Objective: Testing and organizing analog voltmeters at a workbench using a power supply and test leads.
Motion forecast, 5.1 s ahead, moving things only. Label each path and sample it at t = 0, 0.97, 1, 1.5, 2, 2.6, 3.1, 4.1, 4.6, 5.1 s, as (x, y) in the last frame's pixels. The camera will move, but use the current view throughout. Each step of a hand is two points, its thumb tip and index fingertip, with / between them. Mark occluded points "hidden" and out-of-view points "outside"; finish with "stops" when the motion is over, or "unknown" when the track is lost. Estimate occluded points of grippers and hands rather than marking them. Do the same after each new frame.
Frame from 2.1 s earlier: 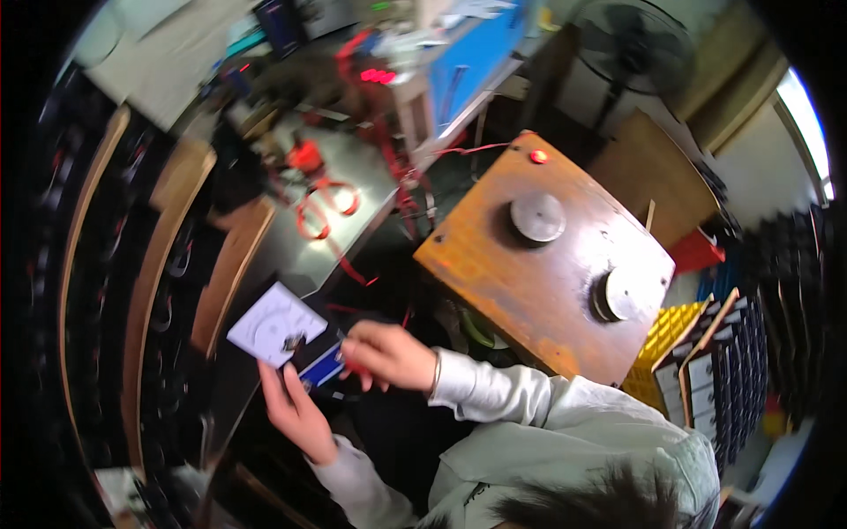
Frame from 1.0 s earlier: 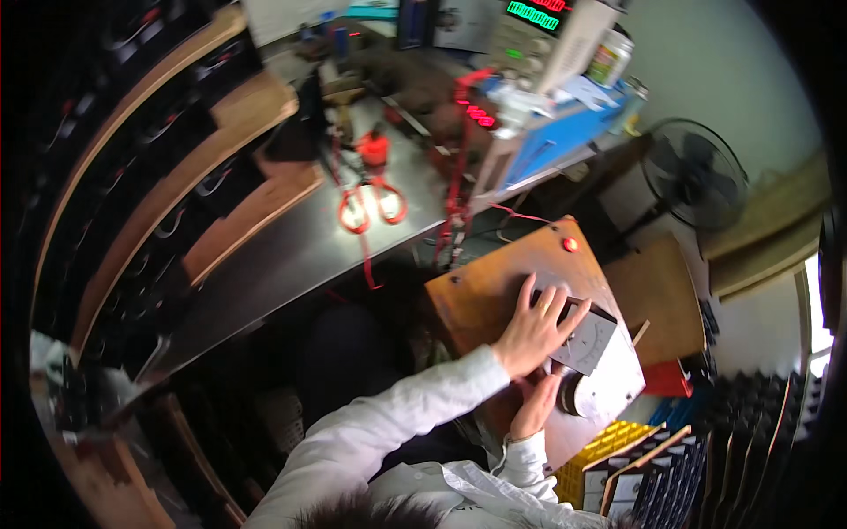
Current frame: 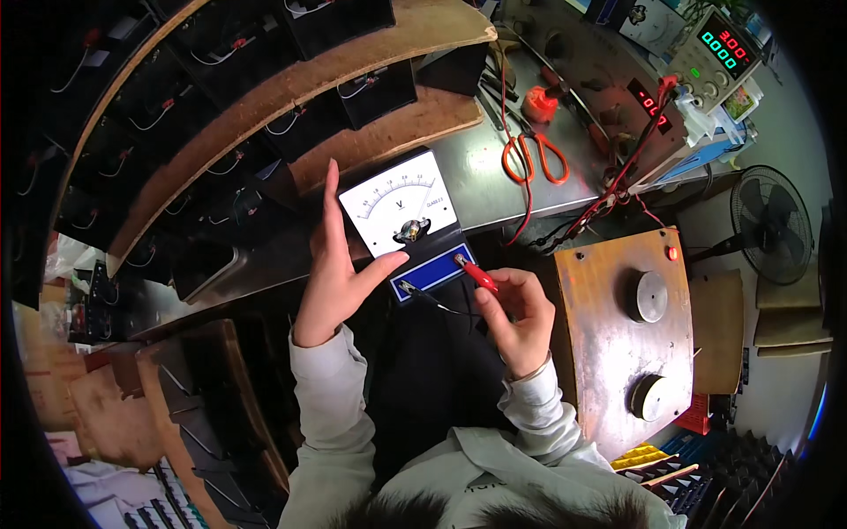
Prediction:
analog voltmeter with white dial and blue panel: (406, 222) (411, 223) (414, 223) (224, 395) (224, 528) hidden hidden hidden hidden hidden
analog voltmeter with white dial and blue panel: (254, 202) (254, 202) (254, 202) (254, 202) (254, 202) (254, 202) (322, 213) (396, 224) stops
red test lead with alligator clip: (479, 275) (477, 278) (486, 280) (462, 360) (460, 302) (504, 288) (523, 338) (483, 314) (467, 281) (461, 275)
black test lead with alligator clip: (422, 295) (428, 300) (432, 299) (433, 352) (438, 300) (481, 280) (505, 327) (412, 300) (410, 303) (417, 304)
left hand: (404, 254)/(333, 159) (409, 259)/(341, 168) (411, 258)/(345, 171) (252, 419)/(188, 426) outside (200, 446)/(171, 417) (349, 267)/(347, 230) (393, 259)/(326, 169) stops
right hand: (476, 291)/(491, 272) (477, 293)/(491, 290) (484, 290)/(497, 287) (437, 362)/(447, 356) (436, 309)/(451, 302) (480, 288)/(489, 283) (499, 335)/(511, 327) (447, 313)/(470, 304) (450, 288)/(472, 286) (442, 284)/(476, 251)

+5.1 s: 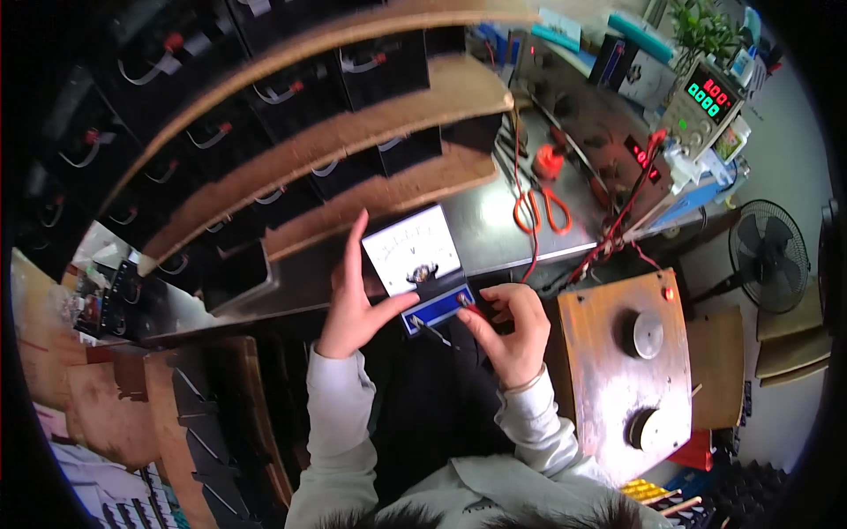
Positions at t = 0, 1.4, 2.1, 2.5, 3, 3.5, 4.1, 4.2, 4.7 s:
analog voltmeter with white dial and blue panel: (417, 263) (665, 422) (403, 255) (414, 257) (413, 257) (419, 261) (146, 511) (160, 523) outside
red test lead with alligator clip: (474, 311) hidden hidden (469, 313) (468, 313) (493, 312) (490, 332) (501, 315) (503, 318)
black test lead with alligator clip: (434, 335) hidden hidden (428, 323) (427, 325) (433, 329) (469, 327) hidden hidden
left hand: (413, 300)/(362, 211) (500, 399)/(518, 377) (417, 298)/(355, 228) (410, 287)/(362, 202) (411, 290)/(359, 203) (407, 291)/(359, 209) (168, 514)/(116, 513) (175, 528)/(128, 520) outside
right hand: (457, 318)/(487, 290) (641, 418)/(679, 435) (414, 320)/(457, 234) (459, 325)/(491, 279) (457, 323)/(476, 308) (487, 317)/(499, 310) (466, 337)/(485, 340) (476, 318)/(495, 322) (485, 320)/(499, 318)

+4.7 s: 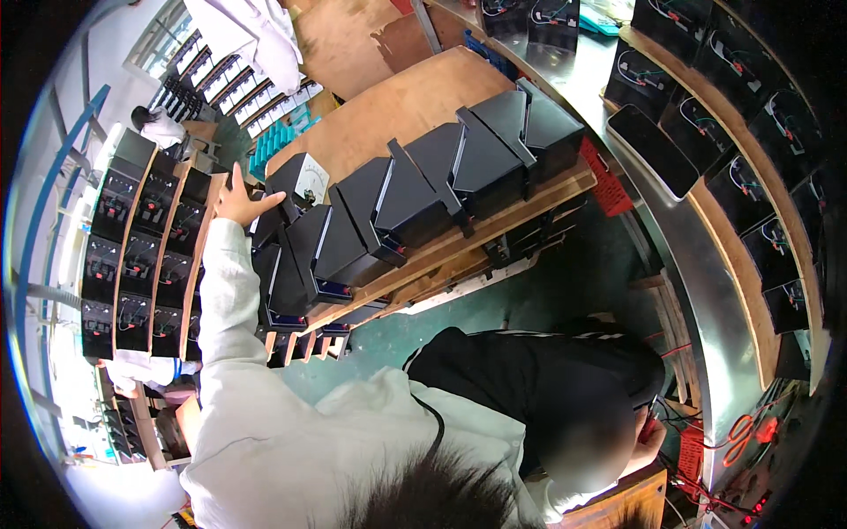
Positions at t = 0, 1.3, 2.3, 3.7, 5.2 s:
analog voltmeter with white dial and blue panel: hidden hidden hidden (717, 355) (708, 369)
red test lead with alligator clip: (647, 426) (641, 423) (633, 438) (652, 428) hidden
black test lead with alligator clip: hidden (648, 408) (641, 426) (663, 405) hidden
left hand: (281, 197)/(235, 169) (279, 119)/(241, 45) unknown
right hand: (645, 410)/(646, 422) (639, 409)/(641, 422) (630, 426)/(634, 438) (652, 408)/(661, 416) (661, 393)/(720, 418)

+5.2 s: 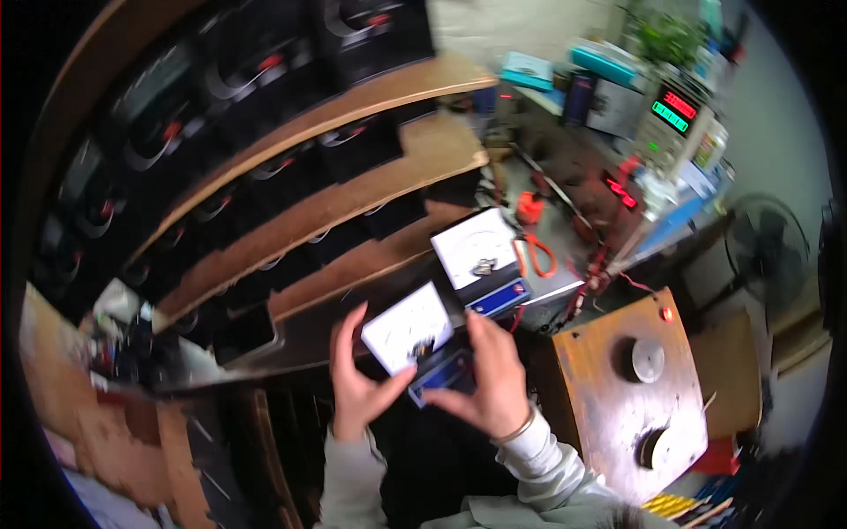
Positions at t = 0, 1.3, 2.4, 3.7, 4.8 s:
analog voltmeter with white dial and blue panel: (417, 341) (681, 432) (691, 431) (398, 324) (682, 434)
analog voltmeter with white dial and blue panel: (480, 261) (453, 242) (464, 245) stops
left hand: (414, 367)/(365, 305) (417, 241)/(375, 204) (385, 359)/(387, 364) (396, 353)/(347, 282) (493, 411)/(505, 404)
right hand: (430, 394)/(473, 319) (653, 436)/(697, 450) (662, 437)/(704, 440) (441, 382)/(464, 336) (651, 440)/(693, 452)

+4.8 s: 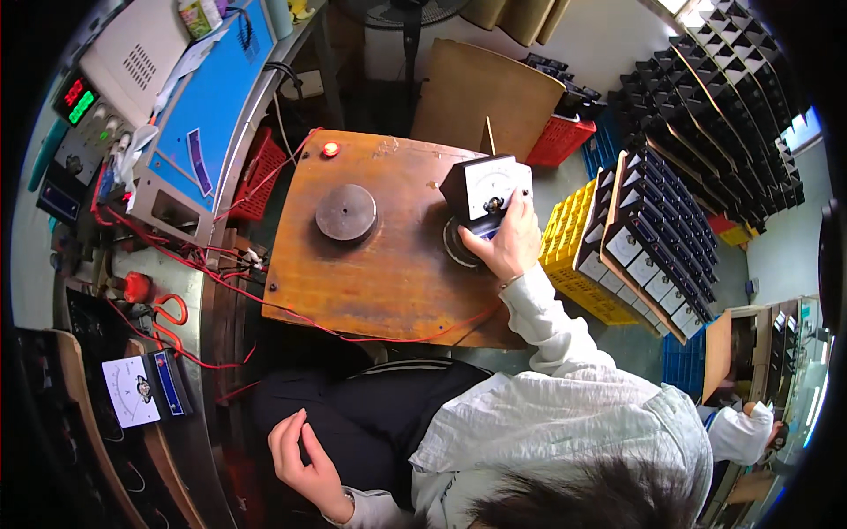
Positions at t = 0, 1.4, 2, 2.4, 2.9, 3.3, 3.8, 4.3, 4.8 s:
analog voltmeter with white dial and blue panel: (486, 193) (468, 190) (206, 469) (201, 468) (196, 456) outside outside hidden hidden
red test lead with alligator clip: hidden hidden (236, 445) (248, 442) (246, 399) (332, 481) (292, 432) (306, 408) (319, 396)
black test lead with alligator clip: hidden hidden (257, 474) (254, 485) (248, 461) (330, 493) (287, 444) (295, 420) (311, 408)
left hand: (302, 427)/(298, 414) (326, 452)/(314, 439) (230, 474)/(180, 498) (224, 473)/(162, 487) (217, 461)/(171, 482) outside outside outside (176, 406)/(124, 423)
right hand: (464, 232)/(519, 190) (444, 239)/(497, 182) (250, 462)/(199, 435) (259, 451)/(246, 436) (248, 412)/(244, 404) (340, 492)/(330, 488) (299, 448)/(297, 437) (305, 426)/(311, 414) (315, 423)/(311, 402)

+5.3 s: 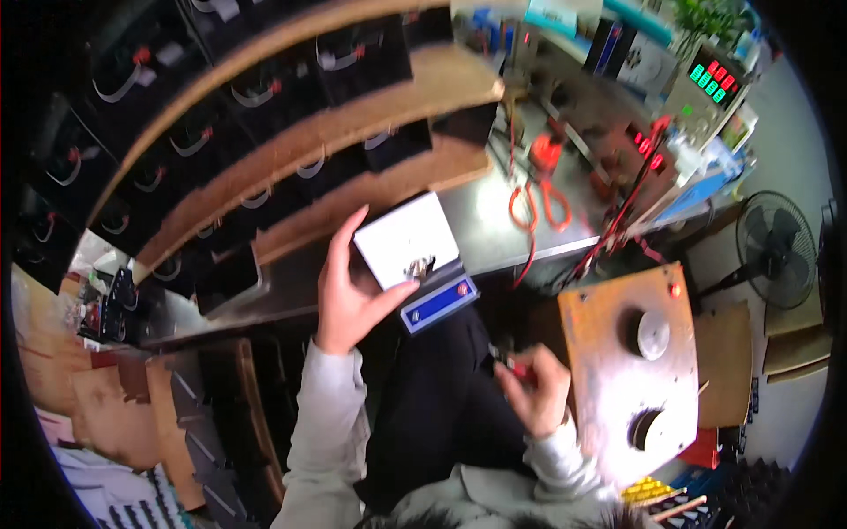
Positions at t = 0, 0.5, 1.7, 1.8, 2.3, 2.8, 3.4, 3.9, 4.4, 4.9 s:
analog voltmeter with white dial and blue panel: (414, 258) (412, 263) (411, 262) (410, 262) (411, 261) (473, 325) (674, 418) (674, 418) (673, 419) (512, 296)
red test lead with alligator clip: (521, 372) (448, 343) (491, 321) (487, 318) (471, 310) hidden hidden hidden hidden hidden
black test lead with alligator clip: (502, 360) (425, 336) (421, 336) (420, 336) (421, 337) hidden hidden hidden hidden hidden
left hand: (415, 279)/(361, 204) (408, 293)/(358, 201) (408, 291)/(356, 203) (408, 290)/(356, 202) (406, 290)/(357, 205) (452, 357)/(421, 294) (526, 397)/(547, 366) (506, 421)/(530, 394) (490, 423)/(511, 394) (455, 352)/(414, 297)
right hand: (497, 370)/(511, 362) (423, 348)/(447, 331) (478, 325)/(489, 310) (471, 323)/(482, 307) (458, 320)/(471, 299) (433, 373)/(513, 301) (647, 414)/(687, 434) (646, 412)/(688, 435) (647, 416)/(687, 437) (501, 352)/(570, 281)

